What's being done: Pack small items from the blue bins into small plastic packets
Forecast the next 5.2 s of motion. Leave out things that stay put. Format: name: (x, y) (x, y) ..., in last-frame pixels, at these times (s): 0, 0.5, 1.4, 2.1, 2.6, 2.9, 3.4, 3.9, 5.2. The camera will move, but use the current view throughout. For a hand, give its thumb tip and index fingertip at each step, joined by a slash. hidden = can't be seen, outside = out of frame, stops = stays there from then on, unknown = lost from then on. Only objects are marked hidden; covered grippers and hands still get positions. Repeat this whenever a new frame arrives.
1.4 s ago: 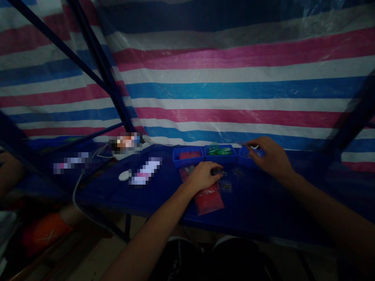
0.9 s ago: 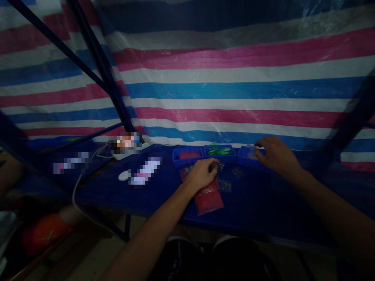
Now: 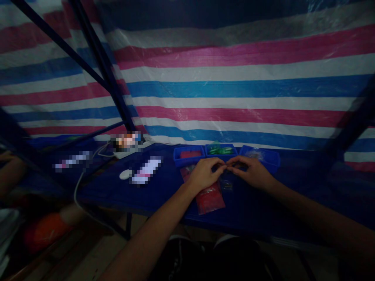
left hand: (225, 167)/(226, 167) (226, 169)/(226, 170) (225, 170)/(226, 170) (226, 175)/(228, 172) (223, 172)/(225, 171) (225, 172)/(226, 171) (225, 170)/(226, 170) (228, 173)/(231, 172) (230, 169)/(232, 166)
right hand: (230, 170)/(227, 165) (230, 168)/(229, 163) (230, 169)/(229, 163) (228, 171)/(226, 166) (228, 170)/(227, 165) (229, 169)/(229, 163) (230, 168)/(230, 162) (231, 168)/(228, 167) (233, 162)/(236, 158)

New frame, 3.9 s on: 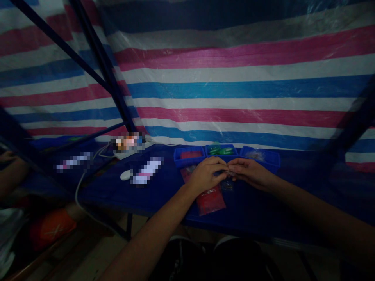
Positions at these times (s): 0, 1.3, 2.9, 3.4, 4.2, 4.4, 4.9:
small clear plastic packet: (229, 172) (231, 164) hidden hidden hidden hidden hidden
small clear plastic packet: (227, 186) (227, 186) (227, 186) (227, 186) (229, 173) (226, 167) (227, 168)
left hand: (228, 174)/(232, 172) (230, 170)/(232, 166) (224, 165)/(226, 163) (218, 161)/(220, 162) (222, 165)/(223, 164) (226, 171)/(224, 165) (225, 171)/(225, 171)
right hand: (232, 168)/(229, 168) (233, 163)/(236, 158) unknown

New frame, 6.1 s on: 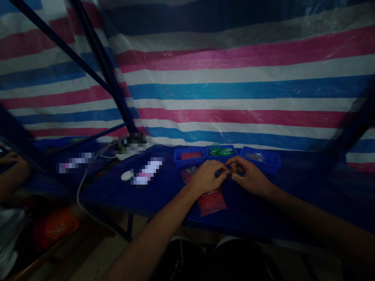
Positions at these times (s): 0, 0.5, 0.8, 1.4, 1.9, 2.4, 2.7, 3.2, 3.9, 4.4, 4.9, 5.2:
left hand: (228, 173)/(228, 173) (225, 173)/(226, 171) (225, 173)/(226, 171) (227, 174)/(226, 172) (225, 170)/(225, 170) (226, 172)/(227, 170) (228, 174)/(228, 172) (227, 173)/(227, 172) (228, 173)/(229, 171) (223, 166)/(227, 169) (226, 173)/(224, 165) (225, 170)/(222, 161)
right hand: (233, 174)/(227, 166) (229, 171)/(228, 168) (229, 171)/(228, 166) (230, 168)/(230, 164) (229, 168)/(228, 164) (231, 168)/(228, 163) (233, 170)/(226, 164) (230, 169)/(227, 167) (231, 170)/(228, 167) (229, 175)/(225, 171) (228, 171)/(225, 164) (229, 169)/(229, 161)

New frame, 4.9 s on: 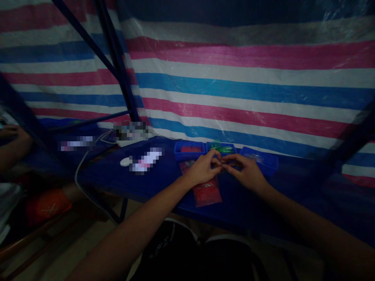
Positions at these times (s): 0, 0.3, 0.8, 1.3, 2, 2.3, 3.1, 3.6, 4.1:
small clear plastic packet: (222, 162) (224, 162) (245, 152) hidden hidden hidden hidden hidden hidden
left hand: (223, 168)/(223, 160) (223, 165)/(221, 157) (217, 157)/(216, 158) (214, 161)/(215, 163) (221, 168)/(222, 161) (221, 165)/(222, 165) (223, 169)/(224, 167) (222, 168)/(223, 166) (219, 168)/(224, 162)
right hand: (225, 167)/(224, 160) (227, 165)/(227, 158) (247, 150)/(248, 145) (234, 167)/(230, 162) (231, 167)/(226, 162) (226, 170)/(223, 163) (226, 171)/(225, 164) (225, 170)/(224, 163) (226, 168)/(226, 161)

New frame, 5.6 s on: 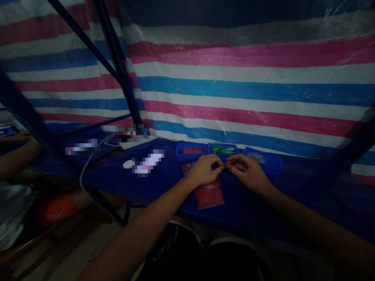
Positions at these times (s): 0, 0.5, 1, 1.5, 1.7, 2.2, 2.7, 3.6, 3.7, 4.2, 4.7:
left hand: (223, 169)/(224, 169) (225, 167)/(225, 168) (224, 165)/(226, 165) (224, 165)/(225, 165) (223, 163)/(225, 162) (227, 169)/(229, 164) (225, 162)/(226, 163) (222, 164)/(226, 165) (222, 166)/(226, 164) (222, 165)/(223, 157) (224, 168)/(225, 161)
right hand: (229, 168)/(228, 162) (228, 167)/(227, 160) (229, 166)/(226, 163) (230, 167)/(230, 162) (230, 165)/(232, 158) (229, 166)/(229, 162) (232, 162)/(232, 154) (229, 169)/(225, 168) (229, 170)/(225, 169) (229, 166)/(226, 161) (229, 167)/(226, 160)

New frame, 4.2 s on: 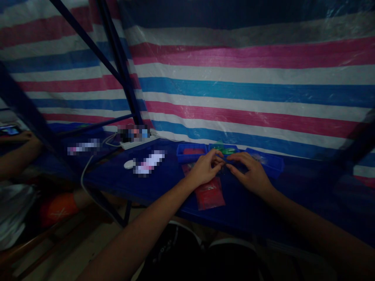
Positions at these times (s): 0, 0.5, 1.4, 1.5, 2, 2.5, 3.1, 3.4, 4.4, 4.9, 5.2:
small clear plastic packet: (225, 164) (225, 163) (254, 159) hidden hidden hidden hidden hidden hidden hidden hidden
small clear plastic packet: hidden hidden (218, 170) (218, 169) (225, 165) (228, 162) (228, 157) (229, 165) (228, 160) (224, 165) (225, 164)
left hand: (222, 166)/(224, 158) (224, 168)/(225, 161) (221, 174)/(220, 168) (220, 171)/(221, 168) (227, 168)/(230, 156) (225, 167)/(228, 156) (224, 163)/(224, 150) (228, 169)/(231, 163) (226, 163)/(227, 161) (222, 163)/(227, 161) (223, 167)/(226, 160)
right hand: (230, 167)/(227, 162) (230, 168)/(227, 160) (248, 157)/(246, 155) (244, 158)/(242, 156) (228, 171)/(225, 163) (230, 167)/(231, 161) (233, 163)/(236, 156) (231, 165)/(233, 159) (232, 164)/(229, 160) (226, 172)/(223, 167) (230, 166)/(227, 163)

